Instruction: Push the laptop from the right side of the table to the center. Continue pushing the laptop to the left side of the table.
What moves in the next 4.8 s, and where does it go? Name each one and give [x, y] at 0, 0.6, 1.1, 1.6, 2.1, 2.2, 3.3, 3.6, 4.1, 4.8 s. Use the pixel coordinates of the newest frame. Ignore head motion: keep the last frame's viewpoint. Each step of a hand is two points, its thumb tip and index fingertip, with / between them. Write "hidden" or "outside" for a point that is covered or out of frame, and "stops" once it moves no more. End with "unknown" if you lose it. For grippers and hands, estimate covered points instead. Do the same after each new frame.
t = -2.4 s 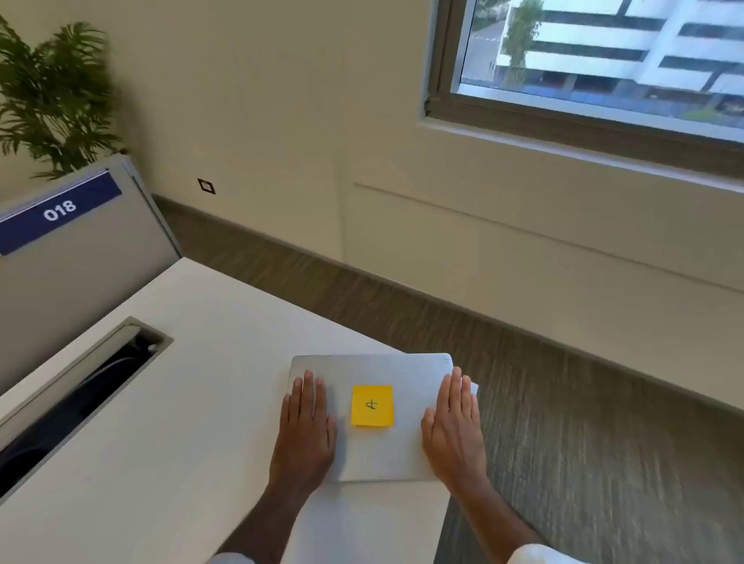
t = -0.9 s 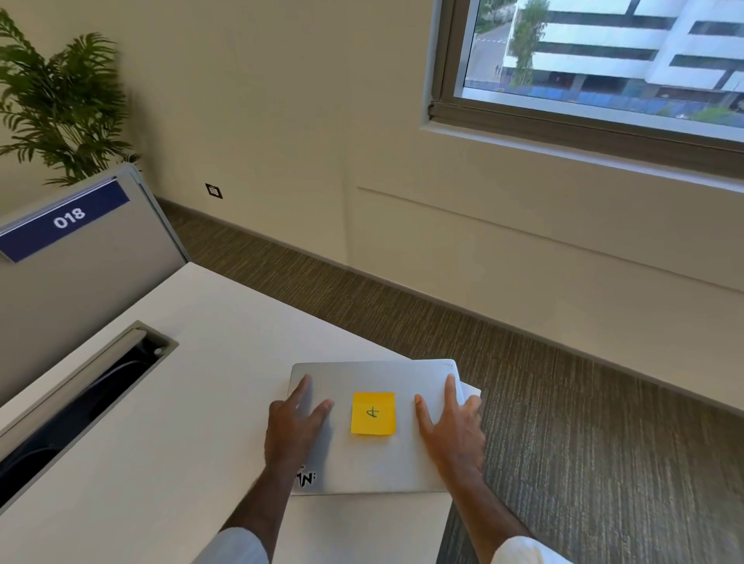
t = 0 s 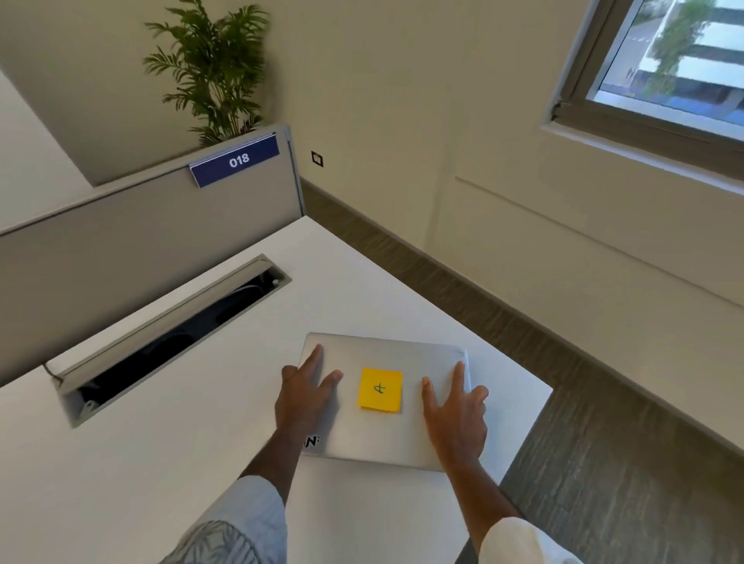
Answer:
silver laptop with yellow sticky note: [382, 399] [294, 435] [197, 488] [108, 546] outside stops
left hand: [340, 369]/[319, 346] [238, 411]/[214, 388] [129, 474]/[102, 451] [23, 541]/outside outside outside outside outside outside outside
right hand: [427, 380]/[464, 366] [339, 406]/[378, 383] [244, 448]/[290, 414] [158, 496]/[213, 451] [130, 526]/[185, 477] [131, 527]/[185, 477] [132, 534]/[182, 483] [133, 533]/[183, 482] [118, 533]/[177, 479] [126, 540]/[186, 483]

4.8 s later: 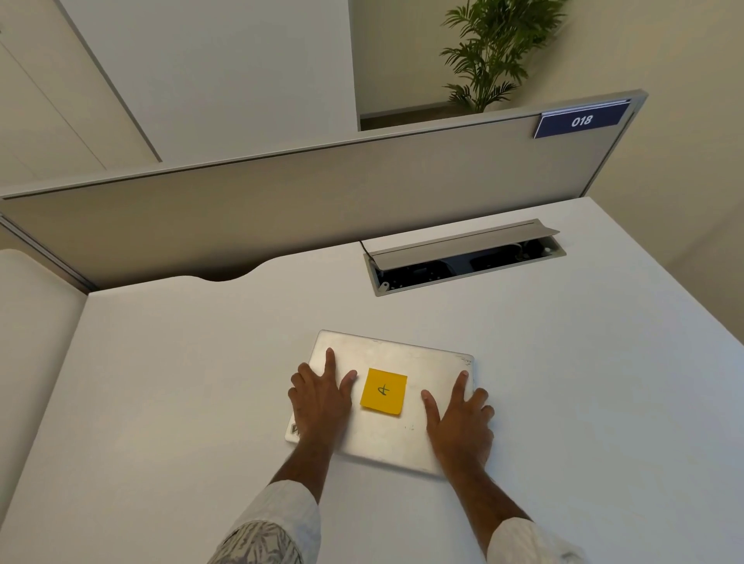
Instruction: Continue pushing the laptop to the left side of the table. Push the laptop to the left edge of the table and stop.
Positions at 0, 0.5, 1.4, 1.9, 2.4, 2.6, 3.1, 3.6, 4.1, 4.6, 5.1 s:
left hand: [349, 372]/[324, 354] [354, 366]/[325, 350] [336, 375]/[298, 357] [332, 388]/[293, 373] [332, 397]/[294, 378] [330, 399]/[294, 381] [329, 399]/[294, 388] [328, 399]/[294, 388] [321, 403]/[290, 396] [345, 392]/[317, 371] [355, 392]/[333, 368]
right hand: [428, 394]/[468, 380] [430, 384]/[471, 372] [418, 372]/[453, 348] [420, 371]/[445, 345] [424, 377]/[444, 354] [422, 378]/[443, 355] [423, 381]/[443, 357] [424, 384]/[443, 361] [431, 382]/[444, 357] [398, 381]/[406, 352] [378, 390]/[385, 351]

